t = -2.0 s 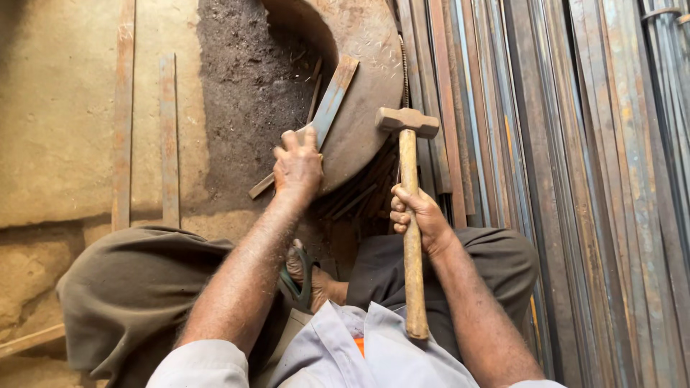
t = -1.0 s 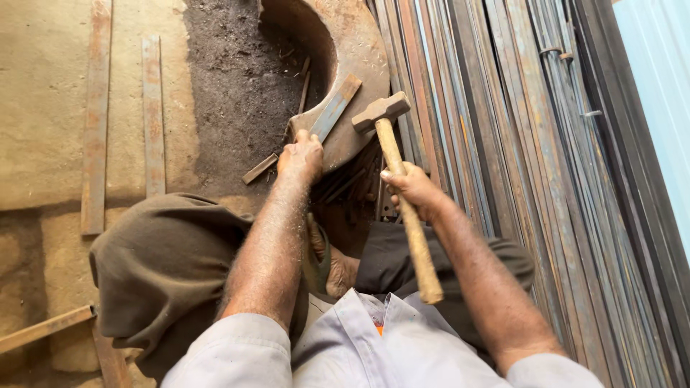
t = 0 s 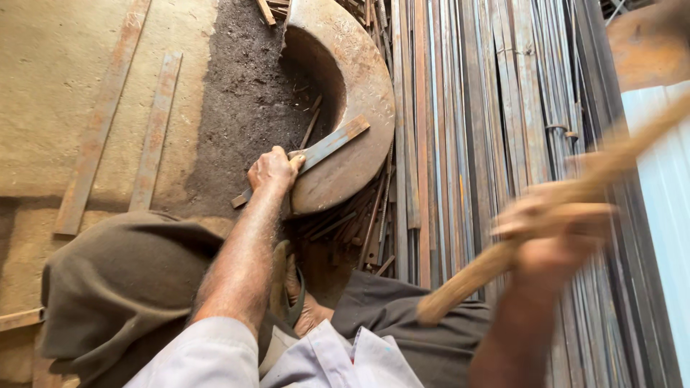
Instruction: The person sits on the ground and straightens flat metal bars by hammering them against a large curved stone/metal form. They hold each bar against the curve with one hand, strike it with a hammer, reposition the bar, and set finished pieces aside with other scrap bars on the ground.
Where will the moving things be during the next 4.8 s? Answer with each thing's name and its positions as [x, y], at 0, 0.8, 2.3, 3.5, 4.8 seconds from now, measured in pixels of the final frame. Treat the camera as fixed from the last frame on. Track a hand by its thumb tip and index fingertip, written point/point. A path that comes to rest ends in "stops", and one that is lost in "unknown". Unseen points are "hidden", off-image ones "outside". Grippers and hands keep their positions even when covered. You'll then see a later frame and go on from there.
wooden-handled sledge hammer: [588, 185] [450, 140] [391, 184] [575, 160] [395, 161]
short rusty blue-grey flat bar: [325, 148] [325, 150] [324, 156] [315, 165] [316, 165]
left hand: [303, 157]/[281, 157] [306, 163]/[281, 163] [304, 170]/[283, 175] [315, 200]/[276, 161] [315, 199]/[272, 162]
right hand: [574, 205]/[563, 175] [441, 158]/[431, 157] [374, 183]/[382, 177] [558, 149]/[561, 126] [377, 171]/[386, 155]

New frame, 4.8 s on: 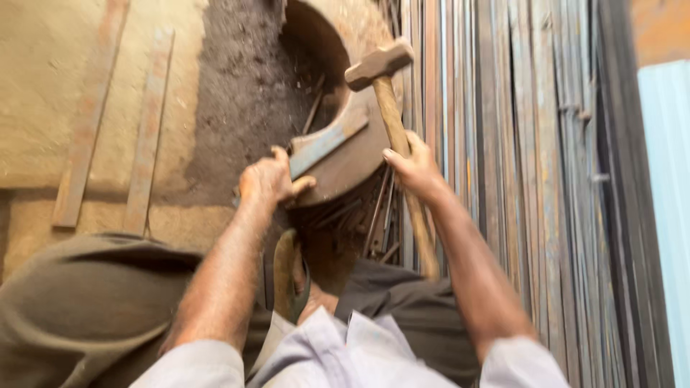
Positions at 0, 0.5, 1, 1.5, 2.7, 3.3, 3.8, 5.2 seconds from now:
wooden-handled sledge hammer: [400, 145] [623, 89] [534, 147] [436, 138] [381, 245] [382, 244] [381, 239] [386, 246]
short rusty blue-grey flat bar: [318, 149] [318, 150] [317, 152] [318, 151] [374, 129] [377, 122] [381, 128] [394, 129]
left hand: [317, 184]/[272, 145] [320, 180]/[274, 147] [319, 180]/[273, 145] [320, 181]/[272, 147] [368, 130]/[380, 140] [370, 121]/[384, 131] [368, 119]/[383, 130] [389, 129]/[398, 132]
right hand: [381, 156]/[391, 138] [610, 65]/[654, 27] [513, 149]/[509, 133] [458, 129]/[478, 117] [374, 242]/[365, 236] [376, 242]/[367, 238] stops

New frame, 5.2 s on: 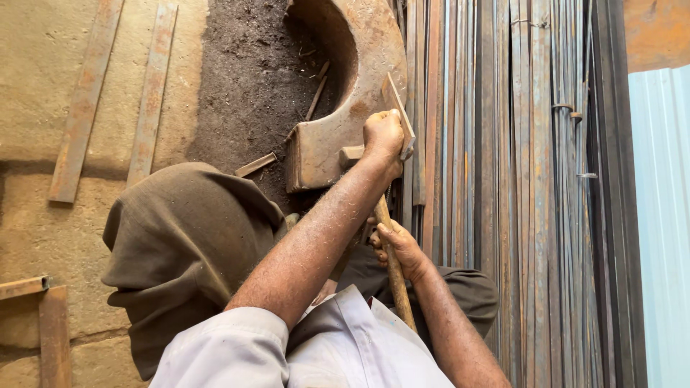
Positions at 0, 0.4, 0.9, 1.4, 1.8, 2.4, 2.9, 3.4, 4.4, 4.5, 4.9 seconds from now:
wooden-handled sledge hammer: [386, 228] [382, 222] [389, 212] [417, 124] [486, 97] [381, 215] [374, 224] [378, 233] [388, 211] [413, 200] [514, 83]
short rusty blue-grey flat bar: [400, 113] [345, 130] [329, 117] [329, 117] [320, 123] [326, 120] [391, 117] [402, 104] [313, 119] stops
left hand: [395, 113]/[404, 116] [332, 145]/[318, 138] [306, 124]/[280, 123] [308, 128]/[280, 122] [297, 137]/[266, 131] [302, 135]/[276, 134] [390, 127]/[395, 132] [399, 111]/[408, 119] [288, 138]/[268, 144] [289, 140]/[268, 144] [290, 145]/[270, 149]
right hand: [381, 225]/[371, 223] [379, 222]/[368, 217] [378, 216]/[378, 212] [407, 135]/[415, 114] [469, 109]/[470, 103] [375, 205]/[367, 210] [375, 220]/[359, 223] [379, 223]/[362, 228] [379, 214]/[377, 211] [406, 200]/[403, 195] [454, 110]/[467, 95]

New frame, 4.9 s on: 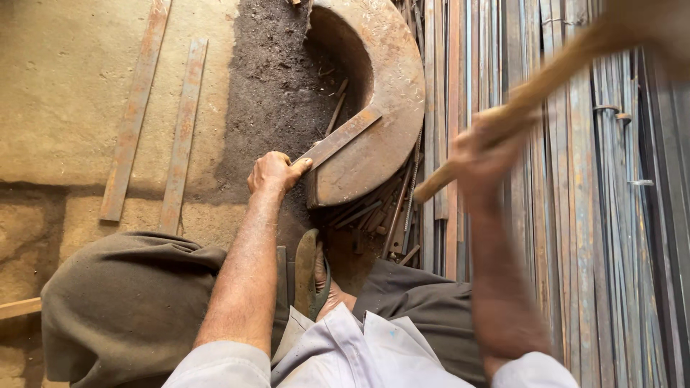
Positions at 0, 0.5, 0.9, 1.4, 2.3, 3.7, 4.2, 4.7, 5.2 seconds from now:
wooden-handled sledge hammer: [528, 97] [403, 236] [396, 240] stops
short rusty blue-grey flat bar: [333, 142] [343, 137] [390, 141] [407, 127] [399, 126] [396, 132] [419, 172] [417, 147] [357, 119]
left hand: [310, 164]/[292, 169] [321, 157]/[300, 161] [389, 157]/[393, 157] [403, 130]/[412, 136] [385, 119]/[406, 135] [392, 123]/[409, 141] [390, 152]/[393, 134] [364, 158]/[353, 157] [329, 137]/[327, 135]
right hand: [468, 126]/[482, 110] [395, 228]/[395, 228] [391, 234]/[383, 234] [393, 237]/[383, 238] [395, 237]/[384, 238] [407, 192]/[426, 170] [440, 206]/[438, 191] [478, 178]/[487, 164] [394, 248]/[393, 235]

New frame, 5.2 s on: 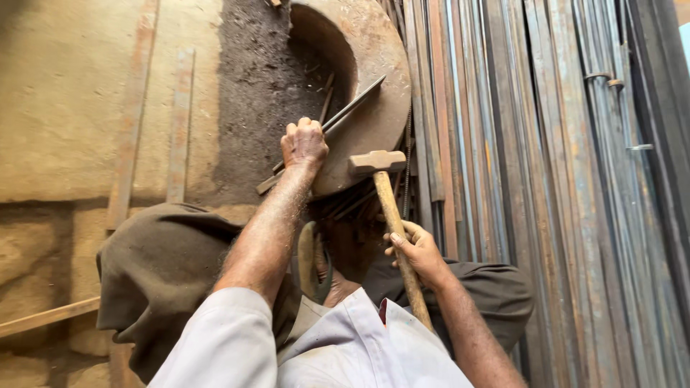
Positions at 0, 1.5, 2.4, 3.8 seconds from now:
wooden-handled sledge hammer: [396, 226] [413, 192] [393, 234] [394, 232]
short rusty blue-grey flat bar: [345, 112] [340, 101] [388, 105] [363, 125]
left hand: [320, 132]/[318, 131] [306, 133]/[307, 133] [381, 103]/[397, 112] [365, 139]/[355, 142]
right hand: [393, 235]/[392, 223] [402, 187]/[405, 185] [390, 229]/[381, 227] [393, 224]/[383, 224]

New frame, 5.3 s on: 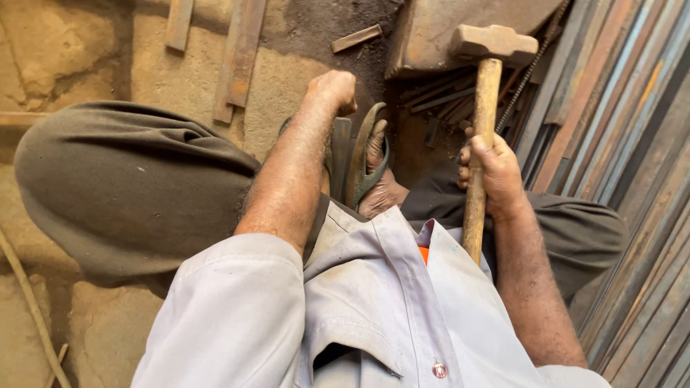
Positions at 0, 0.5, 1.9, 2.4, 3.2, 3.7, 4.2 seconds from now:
wooden-handled sledge hammer: [483, 135] [526, 128] [629, 17] [626, 6] outside outside outside
short dark grey flat bar: [341, 160] [340, 157] hidden hidden [382, 157] [407, 118] [432, 42]
left hand: [341, 104]/[343, 99] [367, 93]/[365, 86] [398, 161]/[393, 149] [411, 140]/[400, 128] [425, 109]/[416, 115] [428, 58]/[425, 66] [436, 53]/[435, 50]
right hand: [477, 139]/[468, 132] [547, 249]/[563, 184] outside outside outside outside outside

